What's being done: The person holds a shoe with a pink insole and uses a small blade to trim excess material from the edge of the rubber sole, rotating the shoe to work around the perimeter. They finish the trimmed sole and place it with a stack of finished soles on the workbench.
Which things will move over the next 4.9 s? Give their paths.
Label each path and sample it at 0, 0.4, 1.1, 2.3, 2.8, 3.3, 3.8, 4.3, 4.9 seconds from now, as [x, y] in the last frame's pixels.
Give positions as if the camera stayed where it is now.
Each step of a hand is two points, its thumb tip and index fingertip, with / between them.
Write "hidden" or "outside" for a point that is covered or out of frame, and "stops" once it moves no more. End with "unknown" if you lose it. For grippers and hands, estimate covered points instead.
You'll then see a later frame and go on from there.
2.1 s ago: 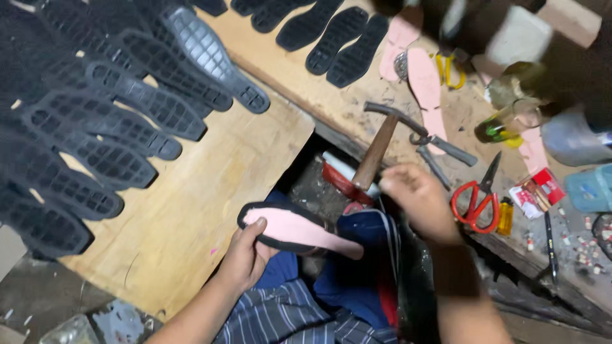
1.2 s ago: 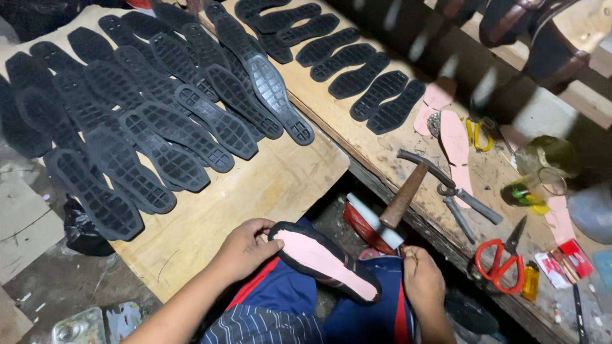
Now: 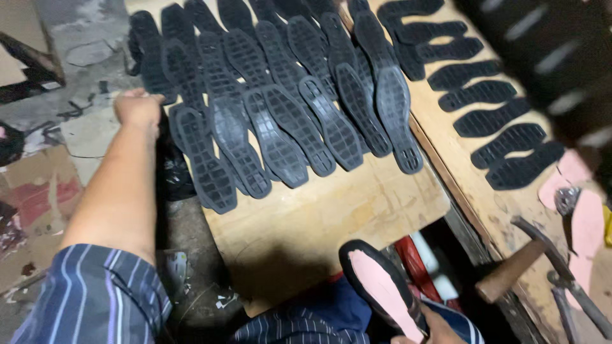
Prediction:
black shoe with pink insole: [384, 291] [380, 295] [380, 289] [369, 279] [369, 277] [366, 280] [374, 275] [359, 269] [356, 274]
black ribbed rubber sole: [156, 73] [138, 56] [337, 168] [416, 332] [409, 333] [417, 309] [392, 298] [381, 313] [374, 307]
left hand: [168, 75]/[151, 68] [112, 48]/[98, 24] [260, 159]/[263, 140] unknown
right hand: [391, 326]/[405, 285] outside/[422, 312] [470, 320]/[430, 299] outside/[434, 329] outside/[435, 323] [398, 341]/[440, 305] [382, 331]/[420, 298] [348, 325]/[407, 284] [345, 321]/[401, 283]

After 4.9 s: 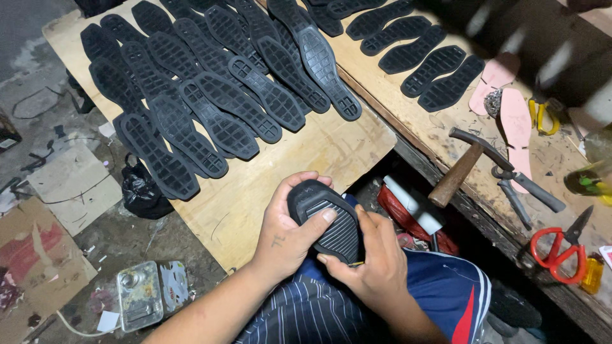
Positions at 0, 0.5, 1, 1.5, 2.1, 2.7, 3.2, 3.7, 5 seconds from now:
black shoe with pink insole: [318, 212] [310, 214] [306, 210] [304, 209] [317, 192] [322, 190] [318, 199] [328, 192] [315, 194]
black ribbed rubber sole: [331, 227] [322, 208] [316, 196] [314, 196] [323, 190] [327, 187] [323, 195] [343, 187] [311, 194]
thin yellow stick tool: [356, 264] [353, 250] [358, 255] [362, 259] hidden hidden hidden hidden [341, 226]
left hand: [329, 214]/[316, 177] [304, 176]/[298, 159] [281, 142]/[284, 146] [306, 179]/[294, 165] [338, 209]/[310, 166] [340, 195]/[330, 170] [339, 226]/[319, 169] [356, 222]/[326, 164] [329, 227]/[315, 183]
right hand: [323, 258]/[360, 208] [323, 251]/[356, 199] [342, 255]/[358, 222] [335, 258]/[355, 227] [331, 270]/[353, 234] [343, 264]/[360, 231] [330, 261]/[348, 230] [346, 254]/[362, 216] [348, 252]/[348, 238]

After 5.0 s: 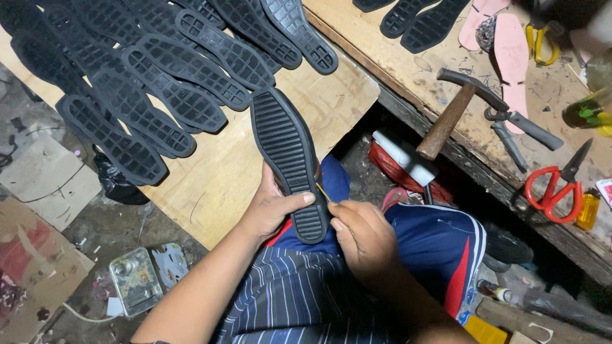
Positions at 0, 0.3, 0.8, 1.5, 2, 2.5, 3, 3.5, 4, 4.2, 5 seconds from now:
black shoe with pink insole: [295, 164] [294, 164] [296, 165] [296, 165] [296, 164] [295, 161] [313, 154] [330, 168] [328, 170] [327, 168] [325, 160]
black ribbed rubber sole: [291, 164] [290, 164] [295, 165] [295, 165] [291, 164] [297, 158] [326, 148] [341, 155] [338, 157] [337, 155] [342, 154]
thin yellow stick tool: [325, 195] [329, 194] [335, 199] [343, 214] [347, 215] [345, 207] [376, 199] [391, 200] [382, 210] [381, 210] [374, 223]
left hand: [313, 197]/[294, 152] [312, 197]/[293, 151] [315, 198]/[295, 149] [316, 199]/[296, 150] [313, 196]/[294, 150] [318, 189]/[299, 147] [338, 173]/[323, 142] [352, 166]/[352, 161] [350, 168]/[349, 166] [351, 166]/[344, 161] [358, 169]/[329, 152]
right hand: [334, 221]/[333, 207] [339, 218]/[339, 204] [346, 208]/[348, 200] [334, 214]/[332, 198] [343, 217]/[338, 204] [339, 210]/[335, 197] [368, 204]/[362, 196] [384, 208]/[379, 203] [374, 217]/[371, 211] [374, 218]/[370, 212] [367, 231]/[364, 222]

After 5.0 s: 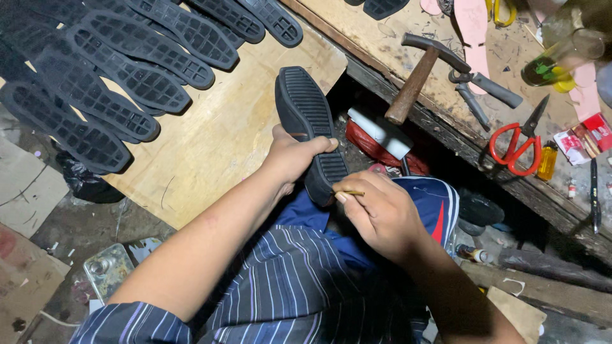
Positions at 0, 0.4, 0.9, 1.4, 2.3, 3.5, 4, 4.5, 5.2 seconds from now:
black shoe with pink insole: [298, 137] [298, 134] [295, 135] [297, 135] [308, 153] [298, 170] [292, 180] [293, 183] [314, 186]
black ribbed rubber sole: [316, 129] [315, 126] [311, 126] [314, 127] [325, 146] [304, 171] [296, 190] [297, 192] [313, 195]
thin yellow stick tool: [349, 191] [342, 189] [342, 182] [339, 181] [339, 184] [342, 188] [329, 210] [325, 210] [339, 181]
left hand: [332, 142]/[302, 129] [338, 149]/[300, 128] [338, 147]/[298, 128] [337, 153]/[298, 129] [338, 180]/[301, 132] [313, 193]/[290, 136] [312, 174]/[291, 135] [304, 172]/[291, 139] [333, 194]/[319, 163]
right hand: [343, 199]/[339, 190] [336, 197]/[334, 186] [335, 187]/[333, 176] [335, 183]/[334, 173] [333, 188]/[331, 177] [317, 199]/[323, 172] [309, 221]/[337, 171] [307, 222]/[332, 169] [365, 201]/[363, 188]

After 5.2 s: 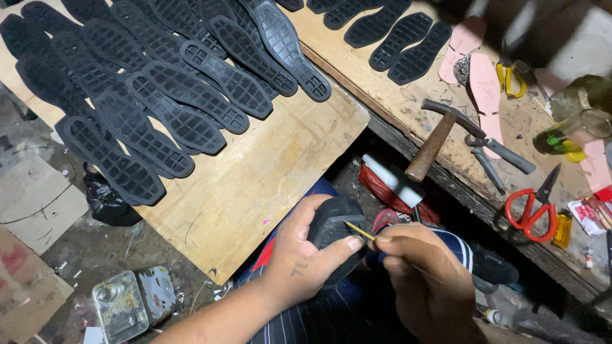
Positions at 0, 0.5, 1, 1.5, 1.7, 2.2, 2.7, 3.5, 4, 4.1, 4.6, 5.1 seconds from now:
black shoe with pink insole: [337, 234] [336, 235] [326, 239] [306, 236] [297, 235] [285, 232] [280, 226] [277, 220] [277, 218] [279, 214] [332, 227] [356, 223]
black ribbed rubber sole: [336, 243] [335, 243] [325, 248] [304, 245] [293, 242] [280, 240] [275, 232] [267, 224] [269, 222] [270, 219] [339, 232] [366, 219]
thin yellow stick tool: [363, 233] [359, 227] [361, 225] [330, 230] [322, 232] [317, 239] [312, 240] [303, 239] [318, 242] [338, 241] [402, 231] [388, 227]
left hand: [355, 244]/[343, 212] [354, 244]/[341, 211] [340, 243]/[327, 209] [311, 235]/[297, 202] [297, 228]/[282, 197] [278, 216]/[263, 189] [263, 203]/[251, 185] [244, 186]/[242, 175] [247, 177]/[244, 167] [249, 170]/[248, 161] [369, 205]/[352, 177] [374, 217]/[367, 186]
right hand: [388, 256]/[387, 243] [379, 251]/[380, 238] [376, 255]/[377, 241] [340, 269]/[341, 251] [331, 269]/[329, 253] [321, 276]/[316, 257] [317, 280]/[313, 263] [308, 274]/[306, 257] [327, 269]/[327, 254] [347, 256]/[347, 245] [405, 240]/[406, 227] [381, 232]/[386, 220]

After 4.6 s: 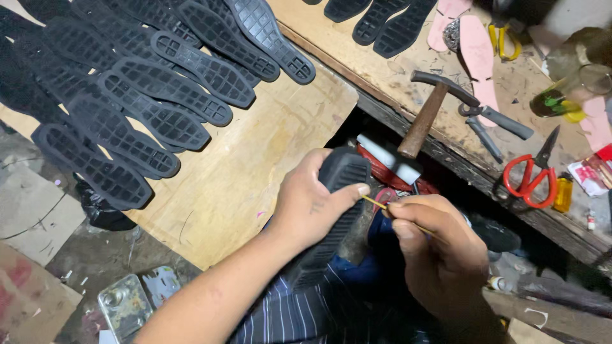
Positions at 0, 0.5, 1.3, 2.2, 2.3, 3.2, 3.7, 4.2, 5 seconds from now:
black shoe with pink insole: [327, 215] [351, 208] [338, 211] [348, 204] [348, 205] [347, 204] [343, 204] [352, 211] [364, 223]
black ribbed rubber sole: [335, 220] [361, 203] [346, 211] [354, 212] [354, 213] [355, 212] [348, 214] [363, 219] [364, 210]
thin yellow stick tool: [397, 214] [383, 210] hidden [394, 211] [392, 209] [392, 203] [390, 189] [421, 191] hidden
left hand: [363, 189]/[343, 162] [369, 201]/[359, 169] [371, 208]/[351, 164] [364, 203]/[355, 173] [364, 203]/[355, 174] [364, 202]/[355, 174] [360, 197]/[354, 176] [330, 277]/[312, 208] [328, 216]/[328, 189]
right hand: [401, 222]/[401, 209] [377, 216]/[380, 204] [409, 198]/[404, 181] [380, 209]/[383, 196] [377, 207]/[379, 194] [377, 200]/[379, 192] [374, 204]/[375, 165] [396, 195]/[397, 178] [414, 216]/[413, 225]

